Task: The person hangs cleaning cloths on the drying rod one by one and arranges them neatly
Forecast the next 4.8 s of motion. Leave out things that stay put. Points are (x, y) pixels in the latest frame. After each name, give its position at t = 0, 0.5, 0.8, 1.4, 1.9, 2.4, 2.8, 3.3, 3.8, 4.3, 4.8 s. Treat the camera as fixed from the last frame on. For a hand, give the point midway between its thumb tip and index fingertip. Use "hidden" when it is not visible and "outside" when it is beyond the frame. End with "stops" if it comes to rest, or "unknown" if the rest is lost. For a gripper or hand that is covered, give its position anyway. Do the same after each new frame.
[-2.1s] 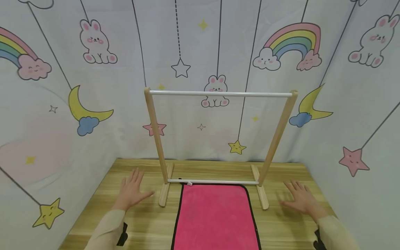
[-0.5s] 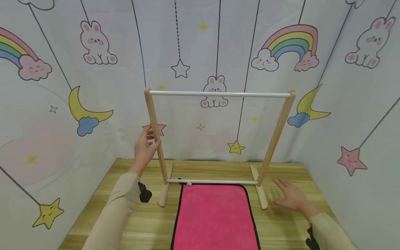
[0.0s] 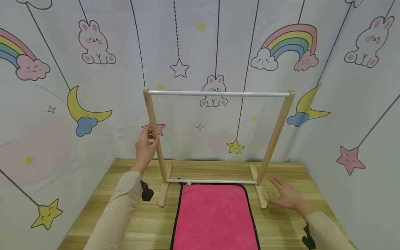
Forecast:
right hand: (264, 187) (250, 186) (238, 186) (215, 191) (211, 191) (209, 196) (206, 201) (207, 198) (206, 194) (207, 196) (206, 189)

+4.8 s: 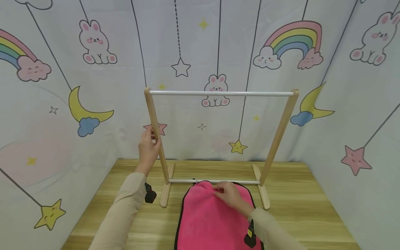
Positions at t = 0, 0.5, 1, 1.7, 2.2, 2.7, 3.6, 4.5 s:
pink cleaning cloth with black trim: (216, 217) (218, 202) (224, 176) (232, 150) (234, 136) (235, 115) (230, 107) (231, 114)
right hand: (208, 189) (209, 178) (214, 159) (221, 127) (222, 108) (222, 84) (226, 81) (227, 92)

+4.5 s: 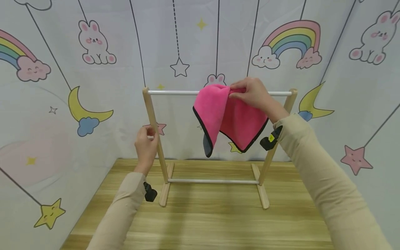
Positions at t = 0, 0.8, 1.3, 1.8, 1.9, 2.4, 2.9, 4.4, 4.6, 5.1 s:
pink cleaning cloth with black trim: (229, 114) (230, 115) (220, 108) (215, 112) (215, 113) (216, 114) (217, 114) (220, 115) (221, 115) (226, 112)
left hand: (154, 129) (200, 119) (185, 92) (172, 81) (172, 83) (171, 85) (172, 85) (170, 115) (171, 115) (176, 110)
right hand: (225, 92) (225, 92) (225, 81) (224, 86) (228, 90) (244, 91) unknown

